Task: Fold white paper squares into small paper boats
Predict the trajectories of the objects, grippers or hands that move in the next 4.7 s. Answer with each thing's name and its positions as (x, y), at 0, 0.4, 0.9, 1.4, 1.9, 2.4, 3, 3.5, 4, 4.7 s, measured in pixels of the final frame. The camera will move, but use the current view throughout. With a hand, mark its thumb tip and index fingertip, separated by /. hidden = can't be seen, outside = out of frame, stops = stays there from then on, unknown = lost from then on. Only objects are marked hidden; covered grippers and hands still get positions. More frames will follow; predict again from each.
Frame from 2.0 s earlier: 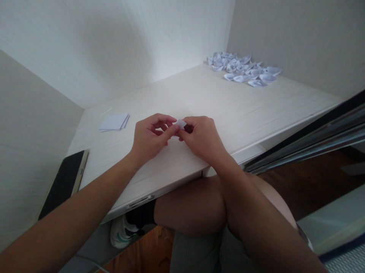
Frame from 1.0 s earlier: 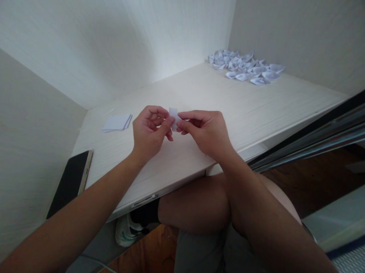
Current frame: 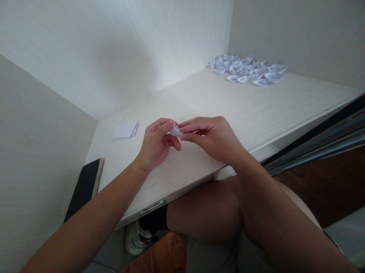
small folded white paper: (176, 131) (178, 131) (183, 136) (186, 139) (184, 141) (183, 138) (181, 126) (185, 129) stops
left hand: (176, 122)/(175, 125) (173, 123)/(171, 127) (177, 132)/(173, 137) (180, 138)/(180, 130) (179, 138)/(178, 134) (180, 134)/(179, 134) (180, 122)/(172, 122) (185, 128)/(179, 122) stops
right hand: (180, 136)/(175, 133) (181, 139)/(186, 132) (187, 134)/(191, 137) (189, 137)/(188, 129) (186, 138)/(190, 131) (185, 135)/(188, 133) (182, 117)/(186, 128) (187, 125)/(186, 131) stops

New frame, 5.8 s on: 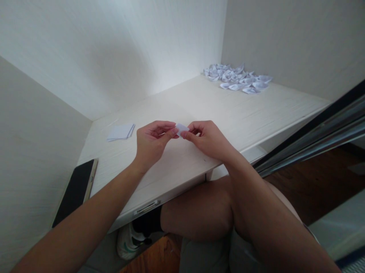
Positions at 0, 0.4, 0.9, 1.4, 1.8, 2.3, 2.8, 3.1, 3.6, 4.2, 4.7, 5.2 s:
small folded white paper: (181, 130) (180, 127) (183, 128) (180, 126) (182, 128) (184, 127) (184, 129) (182, 131) (183, 133) (184, 147) (185, 141) (188, 136)
left hand: (180, 129)/(175, 125) (178, 127)/(173, 124) (181, 128)/(174, 124) (183, 133)/(178, 120) (183, 135)/(182, 126) (185, 137)/(180, 123) (184, 135)/(180, 129) (182, 132)/(181, 133) (191, 140)/(182, 129) (202, 160)/(185, 141) (194, 156)/(184, 140) (191, 142)/(187, 137)
right hand: (180, 132)/(185, 139) (178, 131)/(183, 139) (178, 134)/(182, 141) (183, 127)/(188, 123) (180, 136)/(183, 128) (186, 134)/(187, 130) (183, 135)/(185, 129) (178, 134)/(183, 135) (182, 129)/(184, 132) (180, 146)/(185, 149) (180, 136)/(180, 131) (181, 128)/(180, 126)

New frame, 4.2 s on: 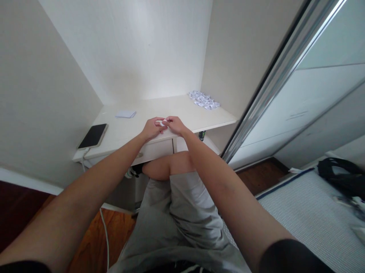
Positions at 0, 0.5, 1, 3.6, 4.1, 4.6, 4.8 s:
small folded white paper: (164, 123) (166, 122) (168, 121) (173, 113) (173, 114) (166, 115) (162, 114)
left hand: (171, 128)/(166, 121) (168, 128)/(165, 122) (169, 124)/(168, 123) (174, 115)/(175, 115) (175, 118)/(173, 114) (170, 118)/(168, 112) (165, 116)/(164, 111)
right hand: (162, 122)/(165, 125) (164, 118)/(164, 118) (165, 115)/(165, 116) unknown

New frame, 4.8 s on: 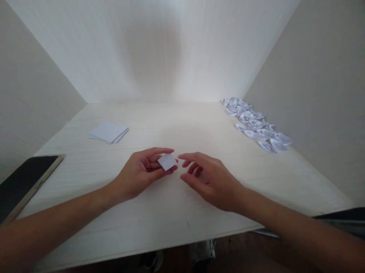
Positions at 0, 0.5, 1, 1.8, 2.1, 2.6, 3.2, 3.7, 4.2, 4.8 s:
small folded white paper: (167, 162) (160, 153) (163, 153) (165, 145) (169, 145) (169, 145) (170, 144) (170, 146) (169, 148) (170, 153)
left hand: (175, 170)/(175, 151) (167, 159)/(168, 140) (166, 159)/(167, 141) (168, 149)/(167, 143) (171, 149)/(168, 144) (170, 151)/(168, 147) (169, 150)/(170, 147) (172, 150)/(166, 145) (170, 149)/(166, 145) (172, 149)/(165, 148)
right hand: (187, 175)/(182, 164) (167, 157)/(160, 156) (170, 155)/(163, 157) (167, 148)/(166, 145) (170, 147)/(170, 145) (172, 148)/(173, 148) (171, 148)/(173, 151) (169, 148)/(174, 146) (168, 149)/(172, 144) (166, 151)/(173, 148)

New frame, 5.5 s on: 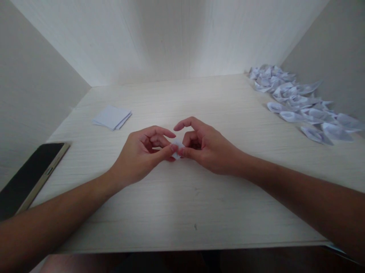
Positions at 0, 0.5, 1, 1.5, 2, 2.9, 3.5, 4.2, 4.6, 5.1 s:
small folded white paper: (177, 148) (176, 150) (175, 151) (174, 142) (174, 143) (174, 138) (172, 140) (173, 138) (173, 139) (173, 143)
left hand: (180, 147)/(175, 138) (179, 150)/(171, 148) (180, 153)/(176, 147) (176, 150)/(173, 138) (177, 149)/(175, 136) (176, 141)/(175, 134) (174, 141)/(173, 139) (171, 135)/(176, 132) (172, 137)/(177, 135) (177, 140)/(180, 143)
right hand: (176, 151)/(175, 134) (177, 151)/(185, 143) (175, 151)/(179, 150) (173, 151)/(175, 142) (174, 148)/(174, 143) (170, 142)/(175, 139) (169, 141)/(174, 143) (170, 140)/(174, 142) (169, 141)/(175, 142) (169, 142)/(177, 146)

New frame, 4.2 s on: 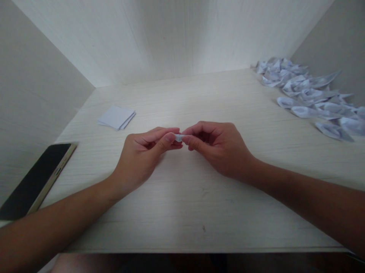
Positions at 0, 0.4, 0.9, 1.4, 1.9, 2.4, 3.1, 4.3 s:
small folded white paper: (179, 137) (178, 138) (179, 142) (179, 144) (178, 145) (179, 142) (181, 140) (176, 138)
left hand: (176, 134)/(181, 131) (177, 136)/(182, 134) (183, 139)/(185, 142) (182, 140)/(182, 145) (180, 139)/(177, 146) (180, 139)/(180, 138) (179, 138)/(182, 141) (175, 136)/(171, 133)
right hand: (175, 139)/(180, 141) (175, 140)/(181, 141) (175, 141)/(183, 145) (178, 142)/(186, 149) (184, 141)/(189, 149) (184, 138)/(190, 146) (184, 148)/(181, 143) (177, 145)/(180, 140)

